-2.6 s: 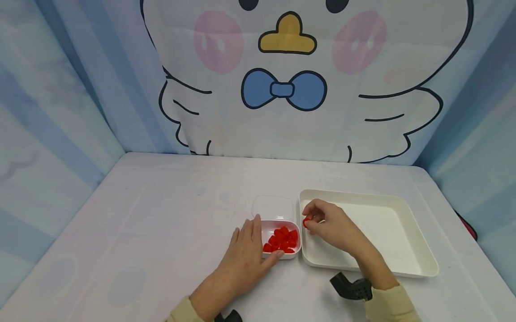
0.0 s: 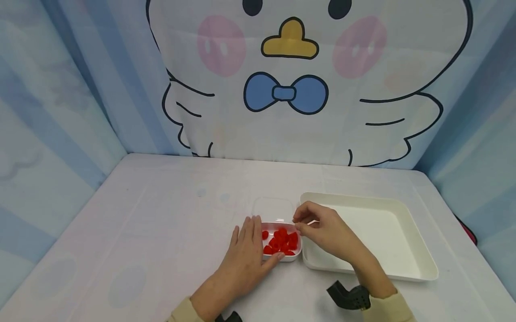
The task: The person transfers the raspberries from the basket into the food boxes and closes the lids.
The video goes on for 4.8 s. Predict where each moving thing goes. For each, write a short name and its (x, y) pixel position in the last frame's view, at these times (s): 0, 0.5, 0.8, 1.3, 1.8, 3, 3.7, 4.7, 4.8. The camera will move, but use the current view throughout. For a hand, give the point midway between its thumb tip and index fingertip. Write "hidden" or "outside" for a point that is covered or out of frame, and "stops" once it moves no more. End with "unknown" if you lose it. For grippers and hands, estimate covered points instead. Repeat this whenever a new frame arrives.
left hand: (272, 235) (273, 235) (272, 234) (262, 206) (256, 199) (267, 207) (271, 231) stops
right hand: (296, 221) (301, 216) (305, 208) (314, 203) (312, 201) (315, 207) (312, 209) stops

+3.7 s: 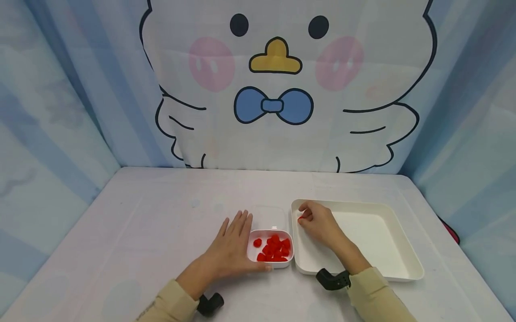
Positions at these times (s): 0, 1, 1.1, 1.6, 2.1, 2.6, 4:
red raspberry: (301, 219) (298, 219) (297, 218) (290, 220) (283, 228) hidden hidden
right hand: (302, 214) (299, 214) (299, 214) (292, 213) (284, 220) (282, 222) (268, 224)

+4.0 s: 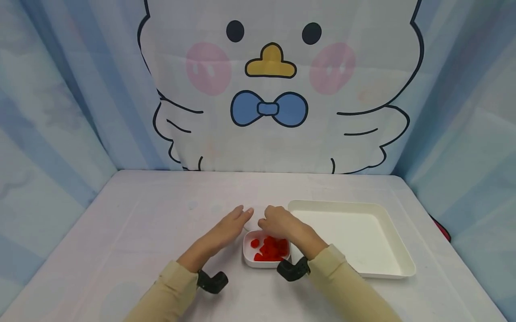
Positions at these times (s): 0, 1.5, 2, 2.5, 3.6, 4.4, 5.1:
clear plastic food box lid: (258, 218) (254, 212) (258, 213) (262, 219) (267, 244) stops
left hand: (250, 208) (238, 204) (245, 206) (250, 217) (254, 242) (262, 246) (264, 246)
right hand: (264, 224) (267, 202) (273, 205) (277, 215) (274, 251) (272, 252) (269, 247)

